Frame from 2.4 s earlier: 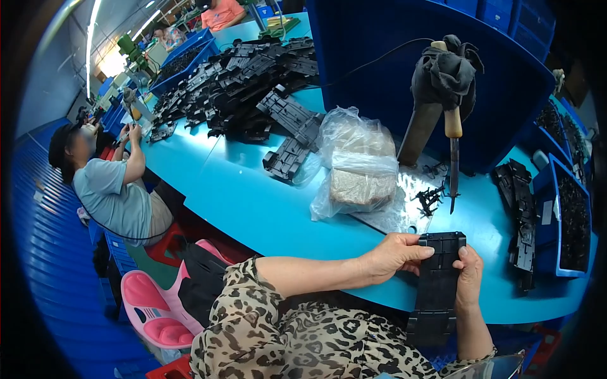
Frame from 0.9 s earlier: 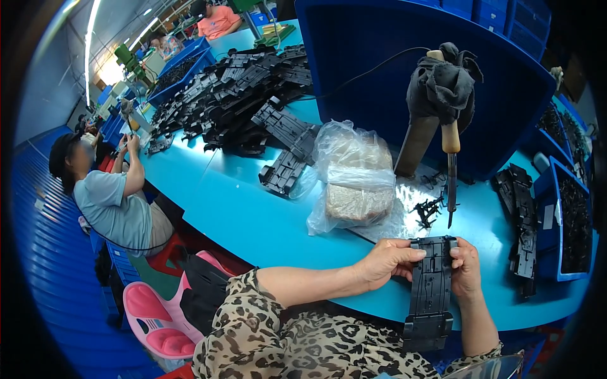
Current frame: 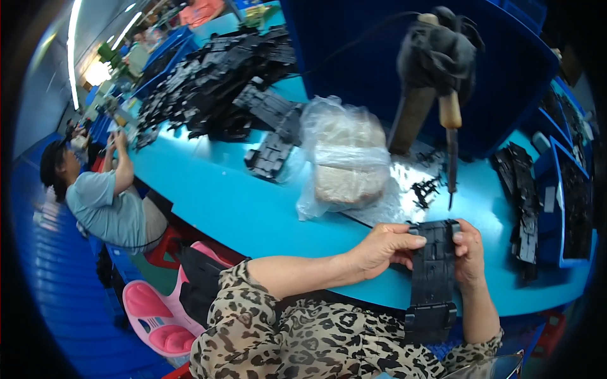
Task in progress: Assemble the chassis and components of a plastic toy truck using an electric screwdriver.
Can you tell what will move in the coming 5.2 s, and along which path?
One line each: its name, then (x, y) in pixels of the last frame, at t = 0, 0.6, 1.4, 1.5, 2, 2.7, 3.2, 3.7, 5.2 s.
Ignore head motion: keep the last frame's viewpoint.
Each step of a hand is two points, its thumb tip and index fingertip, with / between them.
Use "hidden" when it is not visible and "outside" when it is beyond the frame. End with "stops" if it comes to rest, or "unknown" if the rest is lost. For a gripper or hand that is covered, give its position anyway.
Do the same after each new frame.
black plastic truck chassis: (432, 280) (429, 274) (428, 270) (428, 270) (430, 270) (431, 270) (431, 271) (431, 271) (420, 264)
left hand: (422, 237)/(423, 242) (416, 230)/(420, 232) (412, 218)/(416, 224) (412, 218)/(416, 224) (415, 216)/(417, 225) (413, 217)/(417, 225) (414, 219)/(419, 225) (413, 218)/(419, 224) (409, 206)/(416, 214)
right hand: (456, 237)/(448, 227) (454, 226)/(450, 225) (456, 216)/(447, 219) (457, 217)/(449, 219) (457, 217)/(446, 215) (458, 217)/(446, 216) (458, 218)/(446, 215) (456, 219)/(447, 217) (452, 215)/(453, 219)

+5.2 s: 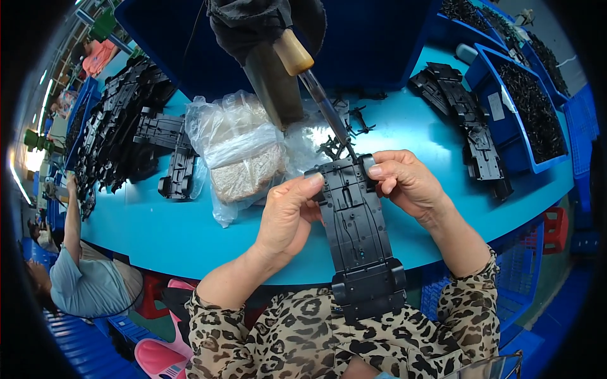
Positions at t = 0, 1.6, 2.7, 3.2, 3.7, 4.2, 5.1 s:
black plastic truck chassis: (356, 233) (351, 219) (351, 221) (352, 220) (351, 217) (354, 218) (392, 229)
left hand: (317, 176)/(332, 180) (306, 148)/(320, 153) unknown
right hand: (373, 167)/(377, 172) (370, 143)/(369, 151) (369, 144)/(371, 153) (371, 144)/(373, 153) (365, 142)/(370, 149) (369, 148)/(369, 155) (409, 165)/(394, 162)

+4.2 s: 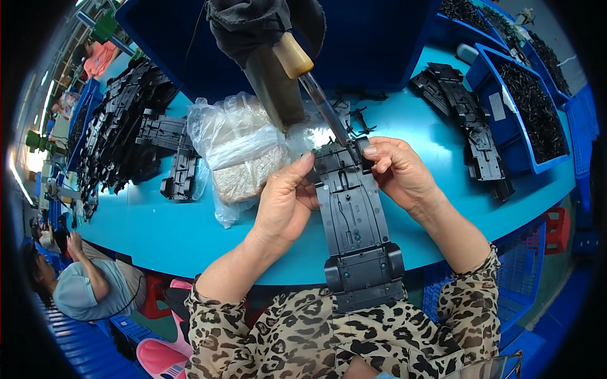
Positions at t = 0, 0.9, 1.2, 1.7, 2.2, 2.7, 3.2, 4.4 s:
black plastic truck chassis: (355, 219) (393, 230) stops
left hand: (304, 156)/(323, 158) (345, 178)/(364, 189) (343, 175)/(365, 186) (343, 175)/(365, 186) stops
right hand: (369, 149)/(370, 156) (410, 166)/(395, 163) (409, 164)/(397, 164) (411, 163)/(400, 164) stops

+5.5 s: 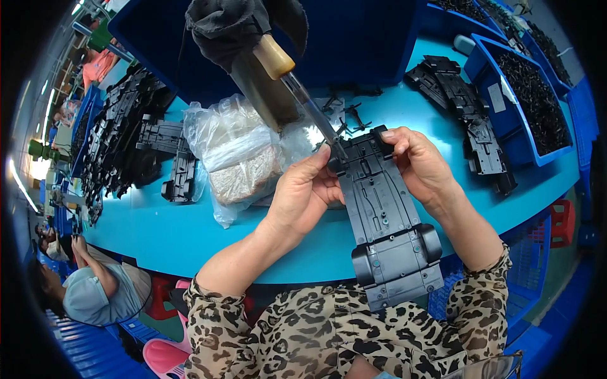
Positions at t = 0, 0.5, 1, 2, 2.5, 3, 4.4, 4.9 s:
black plastic truck chassis: (381, 207) (384, 206) (385, 207) (386, 207) (387, 205) (387, 206) (395, 207) (394, 207)
right hand: (391, 133)/(398, 145) (392, 127)/(404, 142) (394, 128)/(407, 144) (393, 127)/(412, 146) stops

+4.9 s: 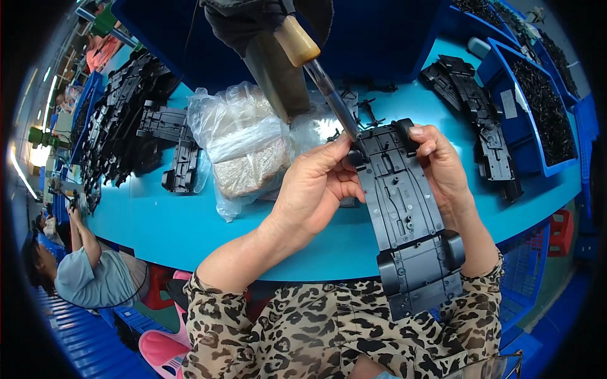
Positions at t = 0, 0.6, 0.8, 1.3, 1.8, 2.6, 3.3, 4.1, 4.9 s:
black plastic truck chassis: (403, 208) (382, 211) (380, 217) (373, 229) (370, 234) (167, 178) (163, 127) stops
black plastic truck chassis: (471, 90) (471, 90) (471, 90) (471, 90) (471, 90) (471, 90) (471, 90) (485, 93) (359, 204)
left hand: (341, 135)/(365, 145) (325, 154)/(350, 162) (324, 164)/(347, 172) (321, 178)/(344, 181) (318, 183)/(341, 184) (132, 188)/(137, 180) (136, 174)/(143, 161) (303, 204)/(320, 202) (340, 213)/(363, 221)
right hand: (415, 128)/(429, 146) (393, 144)/(399, 151) (387, 152)/(393, 159) (384, 167)/(384, 169) (384, 172)/(378, 174) (382, 178)/(365, 180) (390, 203)/(382, 187) (494, 108)/(503, 103) (449, 210)/(395, 215)

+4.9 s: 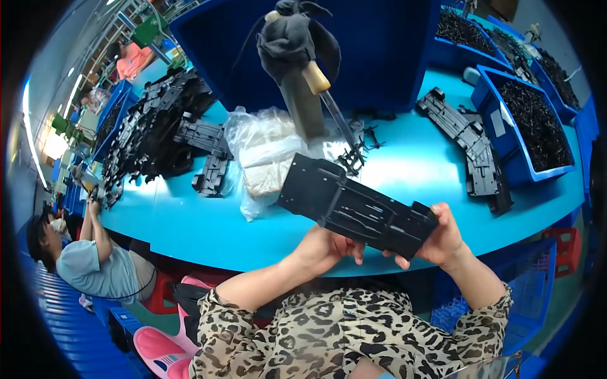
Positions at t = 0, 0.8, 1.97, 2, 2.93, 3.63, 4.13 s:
black plastic truck chassis: (358, 207) (344, 236) (348, 238) (348, 238) (353, 243) stops
small black plastic axle bracket: (373, 137) (373, 137) (395, 149) (392, 154) (360, 196) stops
left hand: (343, 214)/(363, 223) (348, 213)/(374, 208) (347, 204)/(371, 210) (347, 205)/(369, 210) (362, 218)/(368, 211) (362, 220)/(369, 213) (363, 223)/(369, 213)
right hand: (435, 208)/(389, 215) (382, 163)/(379, 177) (401, 166)/(399, 144) (399, 173)/(398, 147) (378, 206)/(371, 194) (379, 208)/(370, 195) (372, 209)/(369, 198)

